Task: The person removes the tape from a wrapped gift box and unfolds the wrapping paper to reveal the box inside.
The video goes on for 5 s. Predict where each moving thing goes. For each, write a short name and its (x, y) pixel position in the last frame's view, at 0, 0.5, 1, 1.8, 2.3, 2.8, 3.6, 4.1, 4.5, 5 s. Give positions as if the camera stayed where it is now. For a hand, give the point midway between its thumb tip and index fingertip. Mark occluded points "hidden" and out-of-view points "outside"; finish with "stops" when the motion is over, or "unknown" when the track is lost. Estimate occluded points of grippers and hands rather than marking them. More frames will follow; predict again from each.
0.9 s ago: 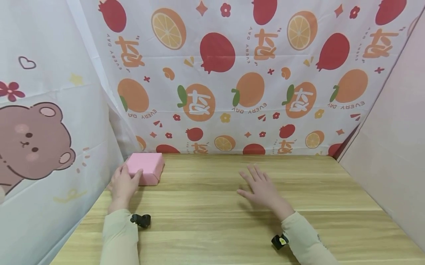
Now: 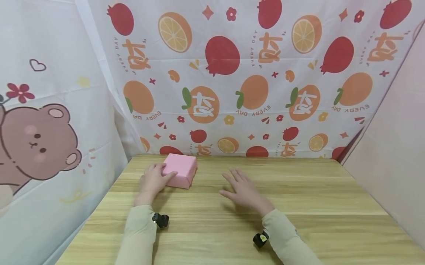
gift box wrapped in pink paper: (180, 171) (194, 172) (207, 174) (223, 177) (232, 177) (233, 177) (233, 176) (232, 173) (231, 171) (230, 170)
pink wrapping paper: (180, 171) (194, 172) (207, 174) (223, 177) (232, 177) (233, 177) (233, 176) (232, 173) (231, 171) (230, 170)
left hand: (158, 167) (173, 170) (187, 172) (204, 178) (214, 180) (205, 172) (207, 175) (206, 174) stops
right hand: (211, 183) (203, 181) (205, 179) (223, 175) (233, 174) (240, 170) (235, 169) stops

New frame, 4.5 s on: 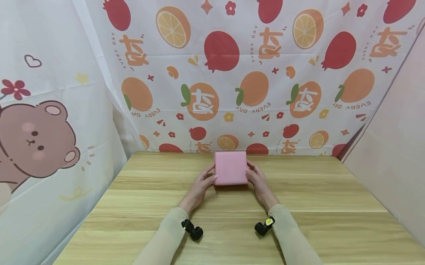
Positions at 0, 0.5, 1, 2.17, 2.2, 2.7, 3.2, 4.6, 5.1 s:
gift box wrapped in pink paper: (230, 169) (230, 167) (232, 168) (230, 169) (230, 169) (230, 171) (230, 173) (235, 179) (236, 179)
pink wrapping paper: (230, 169) (230, 167) (232, 168) (230, 169) (230, 169) (230, 171) (230, 173) (235, 179) (236, 179)

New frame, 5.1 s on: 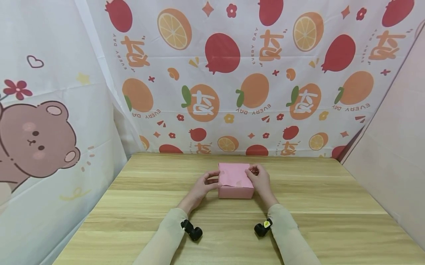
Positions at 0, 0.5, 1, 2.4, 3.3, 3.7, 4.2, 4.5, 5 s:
right hand: (237, 170) (235, 171) (236, 171) (243, 175) (253, 174) (254, 172) stops

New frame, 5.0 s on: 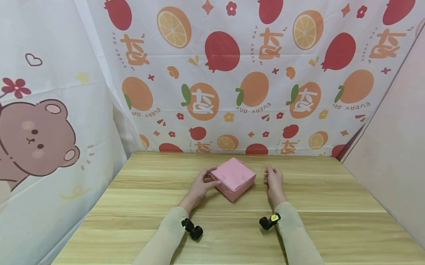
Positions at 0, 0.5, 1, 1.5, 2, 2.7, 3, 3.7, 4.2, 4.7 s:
right hand: (255, 169) (255, 169) (249, 168) (246, 167) (238, 167) (235, 170) (236, 172) (238, 171) (242, 172) (244, 173)

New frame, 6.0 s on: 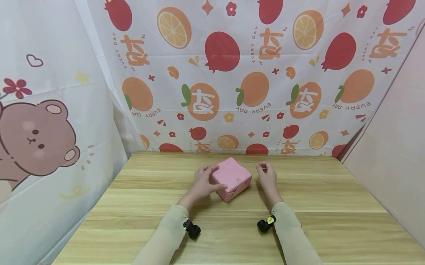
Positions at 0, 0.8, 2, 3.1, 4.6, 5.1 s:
left hand: (212, 176) (209, 178) (209, 176) (208, 176) (207, 170) (207, 167)
right hand: (247, 165) (244, 166) (233, 170) (241, 172) (233, 164) (234, 160)

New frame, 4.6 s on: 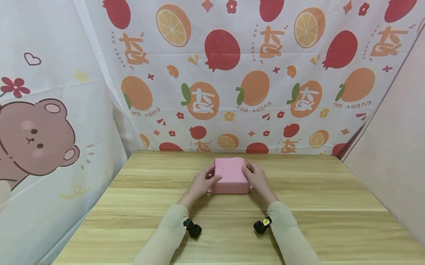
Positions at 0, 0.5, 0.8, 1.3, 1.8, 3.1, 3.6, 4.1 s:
pink wrapping paper: (230, 176) (231, 174) (231, 173) (232, 177) (234, 183) (235, 197) (233, 202) (233, 209)
left hand: (207, 170) (207, 167) (207, 164) (210, 160) (217, 164) (224, 217) (212, 227) (208, 215)
right hand: (234, 163) (234, 159) (235, 157) (234, 156) (235, 169) (234, 222) (225, 225) (238, 212)

